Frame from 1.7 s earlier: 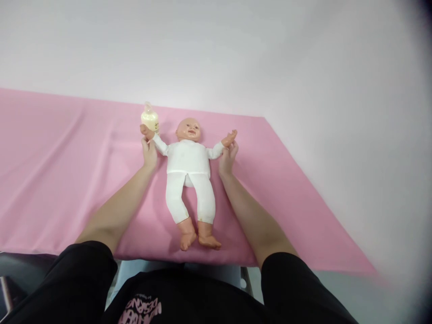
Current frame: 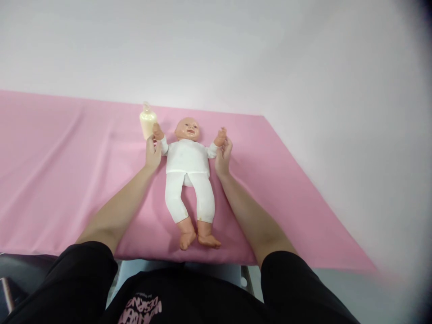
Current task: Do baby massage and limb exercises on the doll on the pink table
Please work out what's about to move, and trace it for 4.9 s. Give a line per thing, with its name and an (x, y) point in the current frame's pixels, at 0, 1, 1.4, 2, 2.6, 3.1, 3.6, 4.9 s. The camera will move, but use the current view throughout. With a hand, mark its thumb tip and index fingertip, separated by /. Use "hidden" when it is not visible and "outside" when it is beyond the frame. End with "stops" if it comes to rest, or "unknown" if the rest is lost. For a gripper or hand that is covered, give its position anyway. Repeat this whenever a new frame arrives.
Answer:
right hand: (219, 146)/(225, 135) (229, 148)/(235, 141) (223, 148)/(234, 137) (202, 154)/(203, 143) (225, 147)/(232, 135) (223, 146)/(231, 136) (202, 153)/(203, 143) (207, 151)/(215, 139)

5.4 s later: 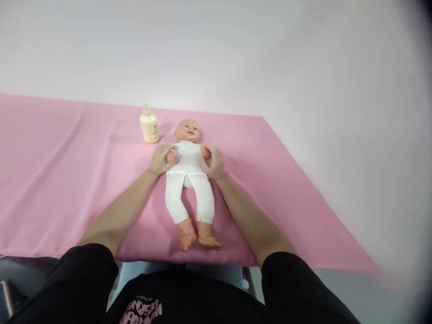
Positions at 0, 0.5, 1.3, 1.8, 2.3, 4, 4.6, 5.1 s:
left hand: (178, 159)/(175, 148) (171, 148)/(161, 132) (168, 151)/(167, 142) unknown

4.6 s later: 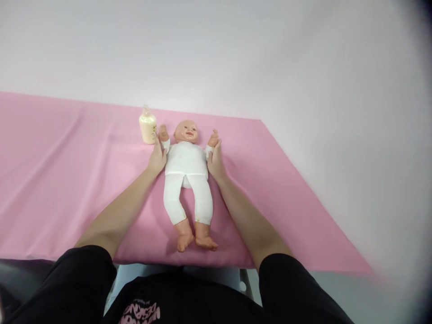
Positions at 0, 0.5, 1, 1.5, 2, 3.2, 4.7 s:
left hand: (169, 149)/(158, 132) (168, 152)/(164, 140) (174, 153)/(163, 134) (175, 153)/(169, 139) (170, 144)/(168, 140) (168, 137)/(167, 136) (169, 164)/(174, 155)
right hand: (209, 150)/(220, 136) (207, 152)/(213, 141) (203, 153)/(217, 138) (203, 154)/(211, 139) (204, 143)/(205, 138) (205, 140)/(209, 130) (204, 167)/(197, 158)

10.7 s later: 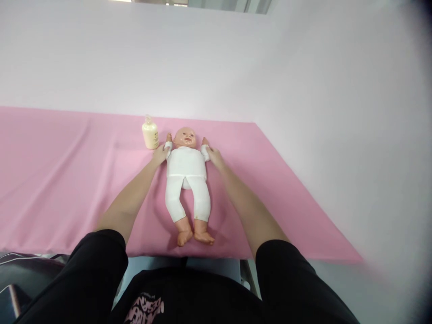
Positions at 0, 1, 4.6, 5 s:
left hand: (169, 147)/(168, 148) (169, 156)/(168, 149) (168, 146)/(168, 148) (168, 146)/(167, 149)

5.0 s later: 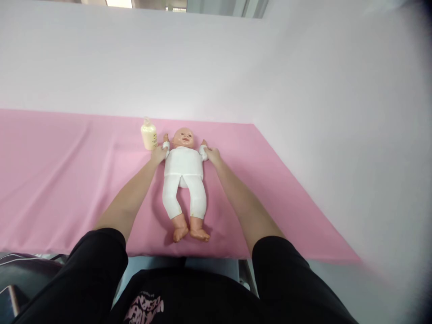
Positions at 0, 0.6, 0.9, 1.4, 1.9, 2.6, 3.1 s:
left hand: (168, 147)/(167, 150) (167, 163)/(166, 156) (167, 162)/(167, 154) (167, 144)/(166, 148) (167, 147)/(167, 145) (168, 158)/(170, 150) (168, 144)/(167, 147)
right hand: (204, 148)/(203, 151) (205, 166)/(203, 158) (206, 166)/(203, 158) (204, 145)/(204, 146) (203, 147)/(205, 144) (204, 160)/(203, 153) (200, 140)/(199, 145)

